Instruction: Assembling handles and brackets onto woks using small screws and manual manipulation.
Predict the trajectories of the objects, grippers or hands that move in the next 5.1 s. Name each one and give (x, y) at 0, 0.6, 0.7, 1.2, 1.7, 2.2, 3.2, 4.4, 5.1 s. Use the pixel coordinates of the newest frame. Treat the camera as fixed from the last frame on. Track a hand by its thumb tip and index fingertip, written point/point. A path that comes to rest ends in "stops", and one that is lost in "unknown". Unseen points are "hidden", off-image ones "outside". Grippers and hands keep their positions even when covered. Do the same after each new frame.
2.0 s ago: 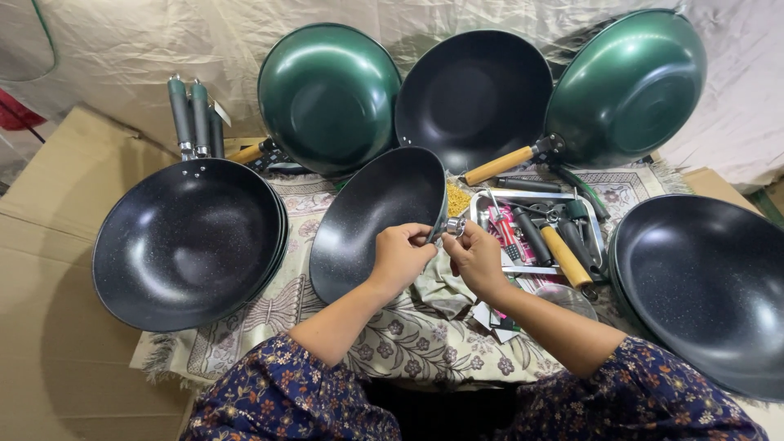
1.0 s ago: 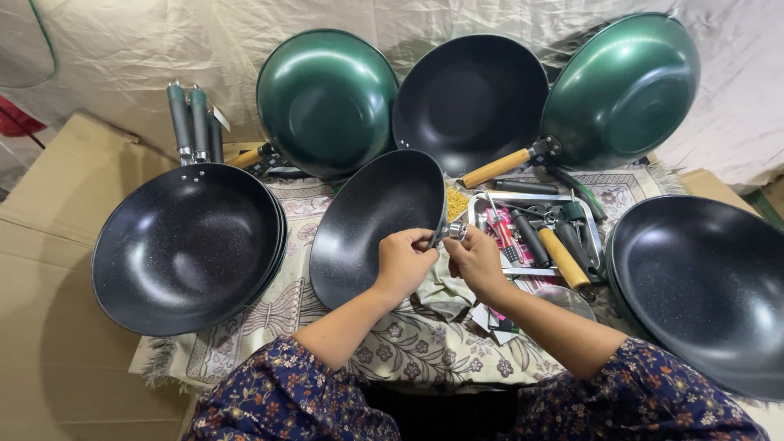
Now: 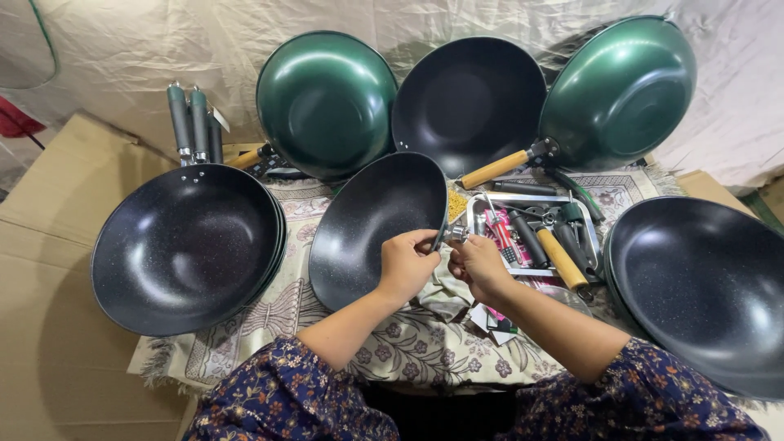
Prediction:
left hand: (435, 255)/(438, 234) (428, 249)/(430, 227) (430, 248)/(429, 228) (427, 247)/(428, 225) (430, 245)/(432, 222) (432, 249)/(437, 227) (442, 284)/(447, 267) (525, 287)/(528, 268) (540, 320)/(539, 307)
right hand: (446, 240)/(449, 245) (444, 231)/(444, 230) (446, 231)/(446, 229) (442, 226)/(442, 222) (438, 234)/(442, 223) (447, 234)/(448, 232) (457, 250)/(461, 236) (526, 279)/(529, 272) (554, 315)/(557, 317)

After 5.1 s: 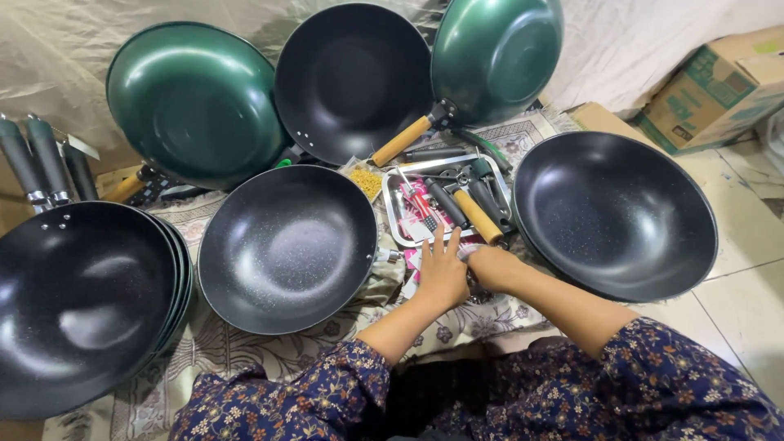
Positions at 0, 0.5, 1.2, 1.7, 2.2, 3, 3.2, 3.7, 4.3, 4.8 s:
left hand: (461, 283)/(459, 269) (464, 288)/(458, 270) (461, 283)/(457, 269) (445, 255)/(446, 249) (353, 263)/(352, 252) (351, 307)/(338, 289) (352, 305)/(340, 285) (353, 305)/(347, 274) (355, 298)/(352, 286) (360, 293)/(357, 270)
right hand: (478, 272)/(481, 273) (482, 275)/(490, 275) (473, 273)/(480, 273) (449, 256)/(455, 252) (365, 246)/(361, 245) (352, 266)/(346, 281) (354, 268)/(351, 278) (349, 255)/(345, 256) stops

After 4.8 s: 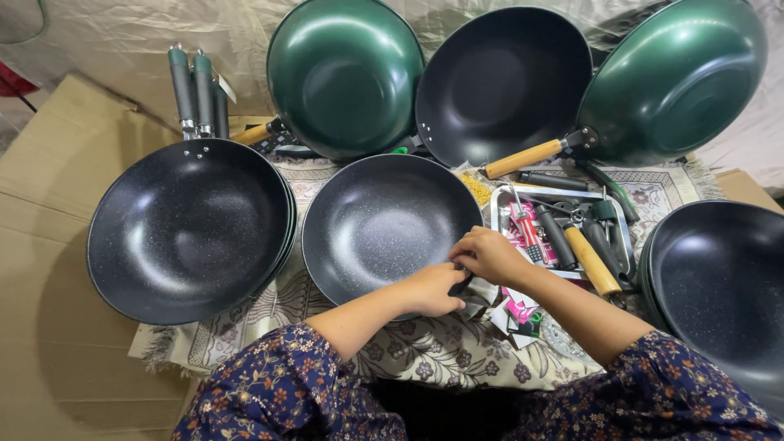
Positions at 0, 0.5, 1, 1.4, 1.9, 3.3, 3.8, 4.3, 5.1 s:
left hand: (466, 305)/(462, 279) (455, 307)/(449, 291) (456, 308)/(447, 295) (459, 302)/(455, 282) (462, 300)/(458, 279) (456, 304)/(451, 291) (456, 302)/(451, 287) (459, 300)/(458, 278) (557, 328)/(555, 318)
right hand: (457, 260)/(454, 258) (457, 261)/(455, 257) (460, 275)/(459, 275) (460, 272)/(457, 272) (462, 262)/(459, 262) (462, 274)/(463, 277) (468, 274)/(465, 282) (480, 267)/(471, 271) (567, 306)/(562, 304)

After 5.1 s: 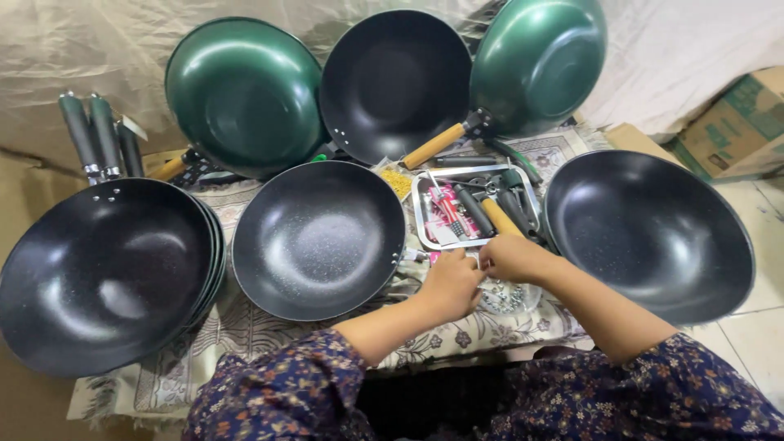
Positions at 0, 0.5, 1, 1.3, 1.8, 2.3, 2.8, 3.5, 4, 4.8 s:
left hand: (477, 291)/(475, 282) (495, 286)/(493, 287) (497, 285)/(491, 288) (490, 301)/(487, 293) (391, 265)/(392, 251) (389, 281)/(387, 263) (387, 256)/(383, 241) stops
right hand: (487, 271)/(484, 270) (497, 281)/(500, 281) (496, 289)/(502, 284) (495, 285)/(504, 281) (425, 292)/(435, 284) (398, 280)/(403, 281) (390, 251)/(395, 249) (386, 247)/(392, 241) stops

